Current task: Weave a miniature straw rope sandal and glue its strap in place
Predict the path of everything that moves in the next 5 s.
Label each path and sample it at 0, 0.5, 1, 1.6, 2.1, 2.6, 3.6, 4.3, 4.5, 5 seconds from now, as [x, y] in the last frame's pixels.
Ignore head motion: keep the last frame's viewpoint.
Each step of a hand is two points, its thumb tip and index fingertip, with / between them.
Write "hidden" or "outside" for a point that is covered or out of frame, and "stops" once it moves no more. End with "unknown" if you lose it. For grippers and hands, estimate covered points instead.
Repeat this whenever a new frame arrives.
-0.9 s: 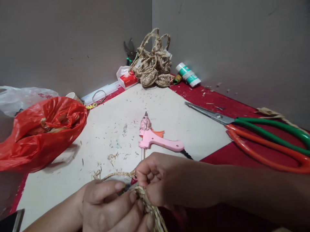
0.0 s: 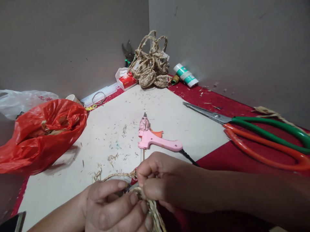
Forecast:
miniature woven straw sandal: [149, 209] [144, 206] [114, 152] [119, 159] [119, 156] [122, 156] [130, 134] [131, 132] [130, 133] [128, 138]
left hand: [134, 208]/[147, 225] [127, 199]/[136, 211] [122, 155]/[122, 149] [130, 163]/[129, 157] [127, 161]/[131, 158] [130, 163]/[133, 161] [110, 154]/[112, 173] [123, 164]/[124, 161] [122, 162]/[130, 170] [124, 169]/[125, 173]
right hand: [149, 192]/[152, 201] [137, 166]/[150, 181] [131, 169]/[136, 171] [133, 168]/[148, 176] [129, 172]/[143, 174] [128, 169]/[140, 185] [135, 146]/[144, 169] [138, 141]/[147, 161] [136, 142]/[145, 163] [133, 148]/[140, 169]

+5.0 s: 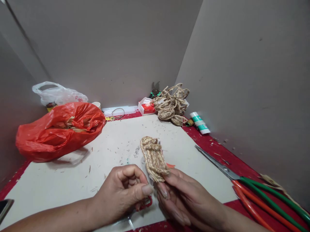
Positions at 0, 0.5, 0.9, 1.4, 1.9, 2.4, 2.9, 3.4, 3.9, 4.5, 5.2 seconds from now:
miniature woven straw sandal: [154, 159] [150, 168] [153, 179] [161, 160] [157, 167] [156, 169] [151, 162] [144, 153] [151, 160] stops
left hand: [152, 186]/[145, 191] [154, 190]/[150, 193] [159, 200]/[149, 200] [135, 168]/[145, 173] [151, 190]/[149, 169] [151, 186]/[155, 181] [148, 176]/[152, 170] [143, 169]/[142, 159] [146, 177]/[151, 171] [144, 175]/[149, 167] [145, 176]/[155, 172]
right hand: [159, 169]/[159, 192] [157, 178]/[160, 208] [161, 192]/[160, 211] [164, 175]/[165, 201] [156, 183]/[159, 212] [155, 183]/[155, 203] [148, 174]/[154, 194] [155, 174]/[150, 164] [154, 172]/[155, 196] [152, 172]/[157, 198] [152, 171]/[158, 198]

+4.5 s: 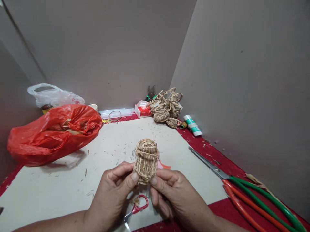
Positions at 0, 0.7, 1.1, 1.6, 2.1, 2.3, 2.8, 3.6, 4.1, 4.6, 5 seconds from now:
miniature woven straw sandal: [146, 160] [147, 162] [147, 161] [152, 149] [142, 163] [139, 161] [144, 166] [131, 162] [122, 153] stops
pink hot glue gun: [160, 166] [160, 166] [160, 166] [160, 166] [160, 166] [160, 166] [160, 166] [160, 166] [159, 164] [174, 166] [159, 178]
left hand: [140, 176]/[145, 168] [141, 178]/[151, 173] [140, 174]/[146, 168] [146, 180]/[147, 184] [136, 165]/[136, 168] [133, 162]/[133, 166] [138, 168]/[138, 171] [137, 165]/[136, 161] [127, 154]/[127, 151] [126, 154]/[126, 150] [127, 156]/[128, 153]
right hand: [147, 173]/[153, 199] [148, 173]/[153, 199] [144, 177]/[148, 191] [157, 160]/[158, 179] [145, 180]/[150, 189] [154, 172]/[145, 166] [153, 168]/[153, 178] [158, 168]/[153, 163] [165, 170]/[166, 163] [166, 172]/[164, 162] [163, 191]/[156, 179]

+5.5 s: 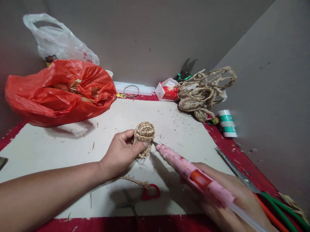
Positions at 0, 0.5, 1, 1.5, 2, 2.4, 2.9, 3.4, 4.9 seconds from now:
miniature woven straw sandal: [144, 139] [145, 140] [145, 140] [145, 141] [145, 139] [157, 152] [158, 160] [159, 159] [155, 157]
pink hot glue gun: [191, 173] [188, 173] [189, 172] [189, 176] [198, 147] [182, 147] stops
left hand: [149, 144]/[150, 140] [150, 145]/[150, 141] [150, 145]/[151, 141] [151, 146]/[151, 142] [154, 142]/[152, 141] [165, 159]/[165, 154] [167, 164]/[169, 162] [167, 163]/[171, 162] [165, 162]/[163, 164]
right hand: [186, 187]/[174, 166] [186, 185]/[170, 162] [181, 179]/[166, 170] [185, 182]/[167, 178] [195, 157]/[194, 152] [201, 170]/[188, 159] [187, 177]/[171, 172] [187, 175]/[176, 169] [171, 174]/[156, 177]

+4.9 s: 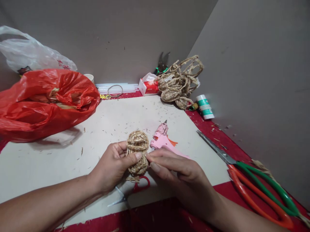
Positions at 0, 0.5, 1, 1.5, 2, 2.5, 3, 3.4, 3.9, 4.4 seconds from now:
miniature woven straw sandal: [138, 152] [136, 154] [134, 146] [153, 145] [151, 150] [150, 154] [149, 154] [149, 150] [138, 141] [132, 140]
left hand: [145, 155]/[146, 157] [148, 155]/[149, 156] [140, 146]/[144, 142] [154, 163]/[167, 141] [152, 163]/[154, 143] [157, 170]/[156, 150] [156, 171]/[157, 151] [147, 156]/[153, 146] [132, 134]/[145, 136] [126, 131]/[143, 137]
right hand: [152, 164]/[139, 170] [154, 162]/[139, 164] [160, 158]/[151, 149] [149, 161]/[151, 136] [157, 166]/[152, 145] [152, 171]/[147, 144] [150, 174]/[150, 145] [150, 178]/[152, 150] [178, 146]/[174, 158] [171, 149]/[177, 146]

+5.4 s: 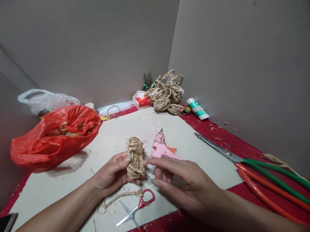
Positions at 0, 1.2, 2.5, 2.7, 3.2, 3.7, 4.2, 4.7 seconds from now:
miniature woven straw sandal: [136, 158] [133, 157] [141, 163] [141, 163] [135, 155] [132, 150] [129, 150] [128, 150]
left hand: [133, 158]/[143, 160] [125, 154]/[140, 156] [133, 163]/[142, 164] [133, 164]/[142, 161] [131, 156]/[138, 154] [133, 157]/[135, 146] [132, 155]/[133, 148] [132, 157]/[122, 164]
right hand: [156, 180]/[144, 166] [165, 155]/[167, 158] [146, 206]/[132, 164] [146, 201]/[131, 163] [151, 191]/[133, 168] [148, 191]/[135, 164] [152, 185]/[134, 165] [150, 177]/[136, 164]

